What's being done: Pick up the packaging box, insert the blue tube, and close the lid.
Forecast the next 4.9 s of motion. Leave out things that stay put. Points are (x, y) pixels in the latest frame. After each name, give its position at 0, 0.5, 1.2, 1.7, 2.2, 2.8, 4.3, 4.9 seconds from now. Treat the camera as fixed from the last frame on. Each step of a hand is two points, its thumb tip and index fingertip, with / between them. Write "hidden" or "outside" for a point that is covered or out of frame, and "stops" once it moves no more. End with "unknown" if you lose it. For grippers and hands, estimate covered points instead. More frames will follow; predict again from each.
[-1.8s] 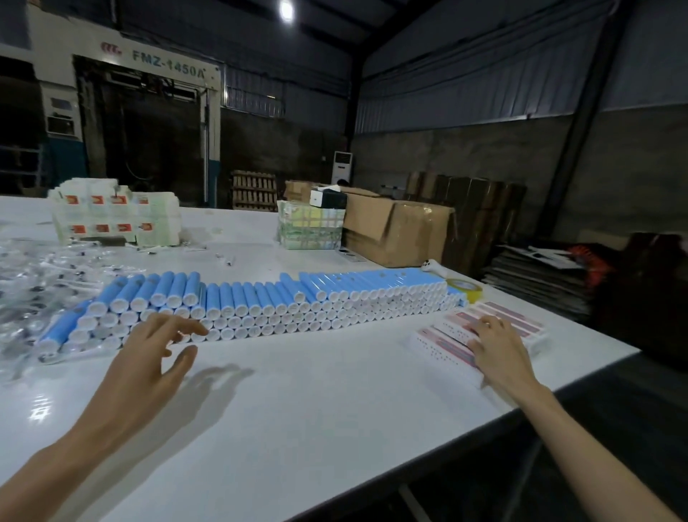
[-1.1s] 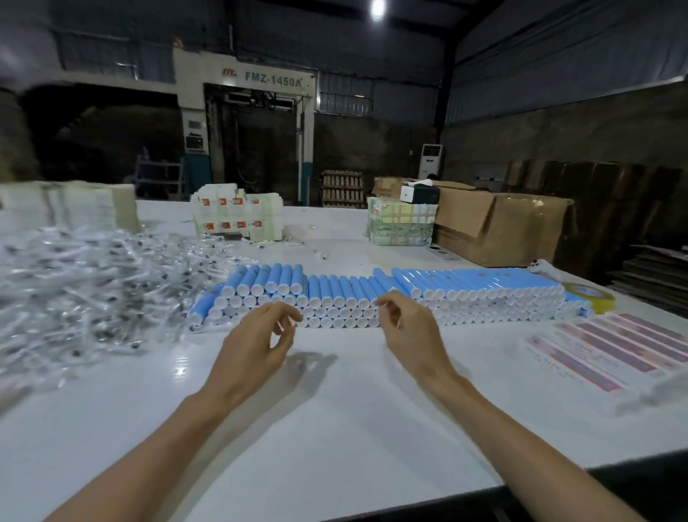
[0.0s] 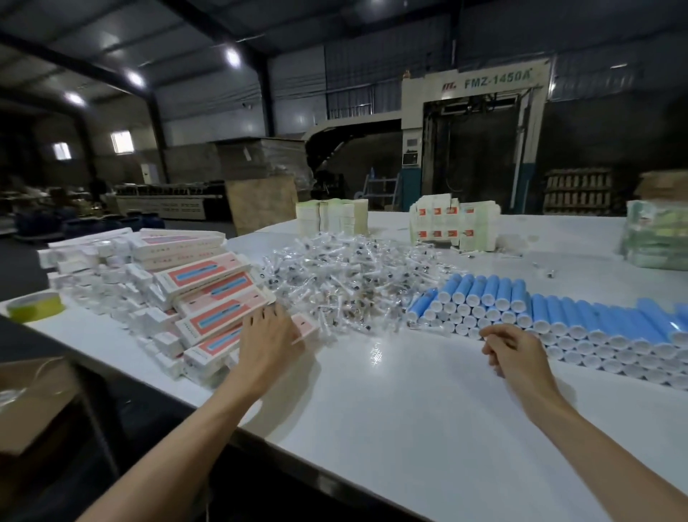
pink and white packaging box: (274, 343) (413, 310) (427, 322) (445, 324) (463, 338) (457, 334) (456, 318) (501, 340)
blue tube: hidden hidden (527, 296) (533, 222) (515, 249) (490, 259) hidden hidden
wrapped white brush head: hidden hidden hidden hidden hidden hidden (533, 246) (514, 266)
left hand: (298, 335)/(283, 319) (448, 286)/(425, 287) (452, 294)/(427, 284) (463, 303)/(448, 283) (483, 314)/(469, 295) (478, 314)/(450, 266) (469, 295)/(440, 252) (518, 315)/(484, 277)
right hand: (493, 342)/(480, 336) (528, 306)/(521, 306) (516, 293)/(537, 289) (523, 228)/(519, 229) (500, 251)/(505, 254) (471, 265)/(481, 284) (537, 248)/(538, 243) (502, 256)/(522, 244)

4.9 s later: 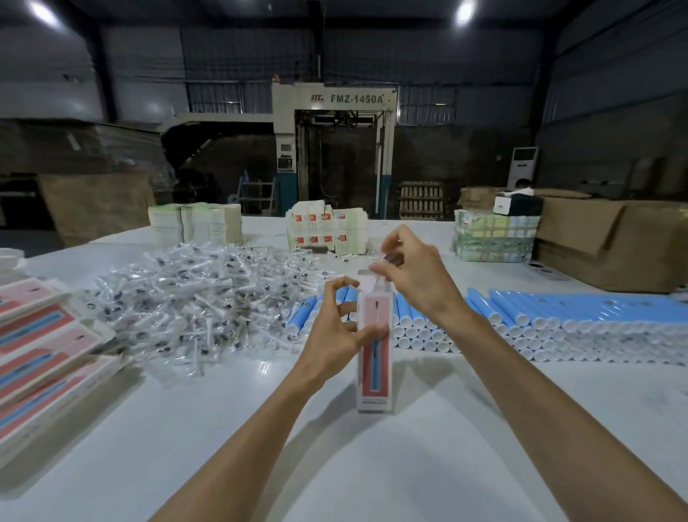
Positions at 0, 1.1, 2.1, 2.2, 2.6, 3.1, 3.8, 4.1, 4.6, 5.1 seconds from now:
pink and white packaging box: (375, 348) (371, 351) (372, 362) (371, 361) (369, 363) (373, 367) (375, 370) (372, 335) outside outside
left hand: (387, 319)/(357, 285) (377, 315)/(362, 288) (376, 311)/(358, 283) (376, 311)/(360, 277) (374, 311)/(370, 286) (375, 312)/(364, 284) (371, 313)/(362, 300) (359, 307)/(344, 298) (407, 361)/(420, 352) (394, 361)/(412, 366)
right hand: (371, 264)/(386, 253) (375, 304)/(373, 290) (388, 287)/(377, 289) (386, 290)/(376, 289) (385, 296)/(375, 290) (385, 297)/(377, 299) (381, 303)/(376, 300) (350, 371)/(372, 309) (676, 387)/outside outside

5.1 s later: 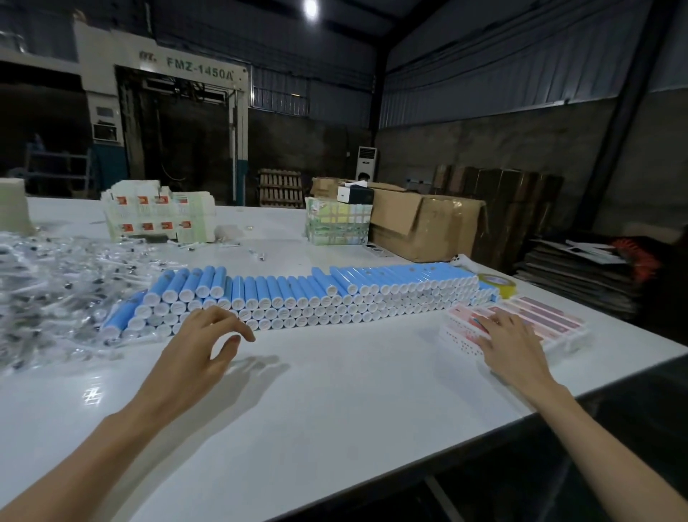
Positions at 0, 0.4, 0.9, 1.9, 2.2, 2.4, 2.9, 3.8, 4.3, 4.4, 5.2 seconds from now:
pink and white packaging box: (479, 332) (492, 340) hidden hidden hidden hidden hidden hidden hidden hidden hidden
pink and white packaging box: outside outside outside outside (49, 332) (119, 330) (95, 334) (141, 335) (146, 339) (142, 334) outside
blue tube: hidden hidden (215, 281) (215, 281) (215, 281) (215, 281) (221, 281) (198, 229) (214, 231) (204, 238) hidden
left hand: (234, 343)/(251, 343) (235, 341)/(251, 339) (95, 334)/(99, 322) outside (116, 295)/(64, 280) (156, 285)/(129, 289) (140, 296)/(131, 300) (182, 307)/(178, 298) (189, 310)/(178, 294) (188, 310)/(175, 287) outside
right hand: (482, 335)/(480, 314) (450, 320)/(448, 307) (187, 329)/(181, 334) (175, 354)/(160, 358) (185, 349)/(168, 350) (213, 305)/(207, 305) (214, 272)/(218, 272) (189, 229)/(189, 230) (202, 244)/(207, 237) (188, 254)/(195, 256) (67, 350)/(79, 337)

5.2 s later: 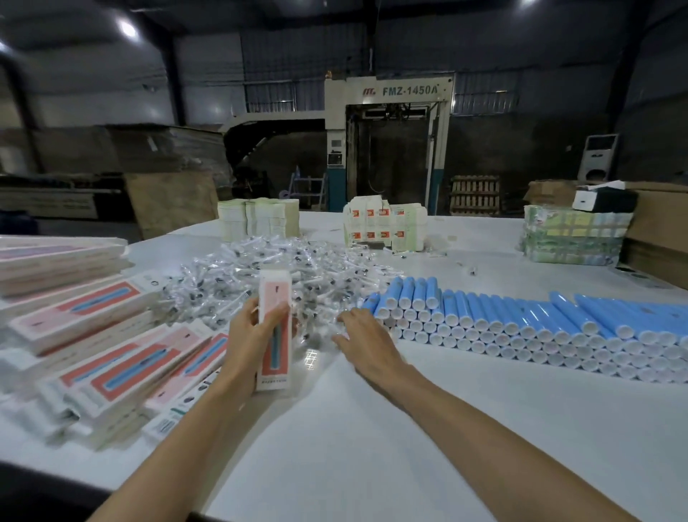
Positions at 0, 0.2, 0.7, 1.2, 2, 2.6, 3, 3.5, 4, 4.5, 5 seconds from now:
pink and white packaging box: (275, 332) (285, 329) (351, 332) (446, 347) (451, 353) (447, 351) (441, 353) (483, 354) (496, 371) (487, 371) (486, 377)
wrapped white brush head: hidden (337, 323) (403, 274) (445, 265) (442, 269) (433, 272) hidden hidden hidden hidden hidden
left hand: (285, 302)/(280, 298) (298, 303)/(290, 292) (360, 306)/(345, 288) (445, 319)/(427, 300) (452, 320)/(412, 281) (449, 321)/(412, 282) (444, 317)/(409, 279) (459, 305)/(437, 284) (467, 313)/(453, 296) (463, 314)/(438, 283) (456, 311)/(446, 294)
right hand: (335, 334)/(341, 325) (339, 336)/(340, 336) (405, 266)/(407, 263) (439, 260)/(449, 245) (441, 258)/(449, 251) (426, 275)/(434, 265) (429, 280)/(426, 281) (458, 300)/(452, 291) (503, 265)/(470, 275) (471, 295)/(456, 296) (470, 308)/(457, 299)

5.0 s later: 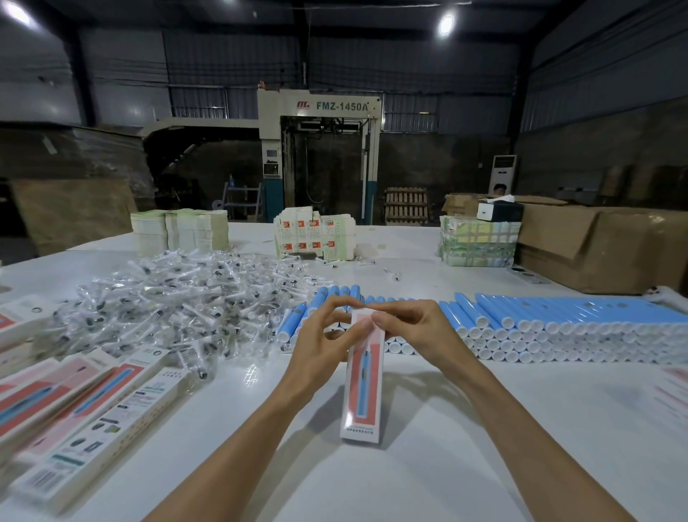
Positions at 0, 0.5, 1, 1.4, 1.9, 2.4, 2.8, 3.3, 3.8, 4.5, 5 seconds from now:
pink and white packaging box: (363, 376) (357, 341) (596, 366) outside outside outside hidden hidden hidden hidden hidden
pink and white packaging box: (107, 433) (107, 433) (107, 433) (107, 433) (107, 433) (107, 433) (105, 430) (101, 427) (269, 327) (282, 337) (316, 350)
blue tube: hidden hidden (355, 300) (355, 300) (355, 300) (355, 300) (355, 300) (355, 300) (355, 300) (356, 303) (373, 252)
left hand: (364, 316)/(356, 301) (343, 311)/(328, 306) (387, 362)/(396, 349) (379, 368)/(398, 365) (373, 362)/(388, 364) (356, 351)/(369, 346) (159, 372)/(136, 356) (154, 383)/(137, 398) (274, 294)/(267, 303) (284, 304)/(285, 307) (324, 324)/(325, 318)
right hand: (376, 312)/(366, 305) (333, 359)/(363, 327) (580, 375)/(584, 349) outside outside (495, 309)/(491, 317) (324, 378)/(318, 379) (326, 383)/(321, 387) (368, 306)/(366, 312) (354, 298)/(365, 295) (369, 251)/(363, 254)

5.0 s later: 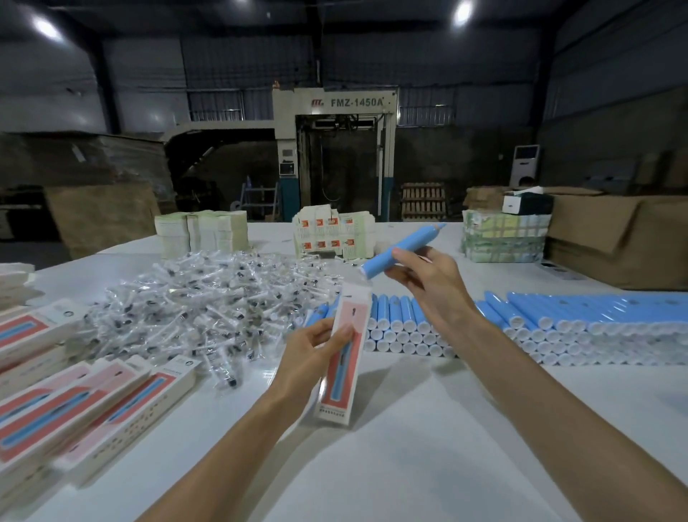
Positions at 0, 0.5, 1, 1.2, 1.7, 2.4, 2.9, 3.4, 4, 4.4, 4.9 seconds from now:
pink and white packaging box: (345, 355) (358, 369) (341, 390) (349, 397) (346, 392) (235, 333) (251, 341) (369, 334) (385, 345) (376, 343) (405, 354)
blue tube: (401, 251) (415, 275) (388, 288) (382, 299) (349, 304) hidden hidden hidden hidden hidden hidden
wrapped white brush head: hidden hidden hidden hidden hidden (274, 317) (294, 300) (402, 212) (386, 274) hidden hidden
left hand: (351, 326)/(351, 320) (370, 333)/(369, 326) (365, 352)/(366, 301) (370, 353)/(360, 321) (355, 351)/(337, 316) (233, 308)/(190, 284) (255, 313)/(217, 292) (376, 306)/(345, 276) (388, 317)/(360, 282) (381, 312)/(354, 277) (402, 310)/(389, 271)
right hand: (396, 250)/(390, 252) (409, 276)/(409, 279) (379, 301)/(381, 302) (371, 321)/(381, 329) (345, 305)/(341, 274) (287, 337)/(271, 322) (297, 303)/(294, 294) (426, 214)/(425, 206) (391, 263)/(382, 257) (365, 287)/(370, 289) (409, 299)/(398, 293)

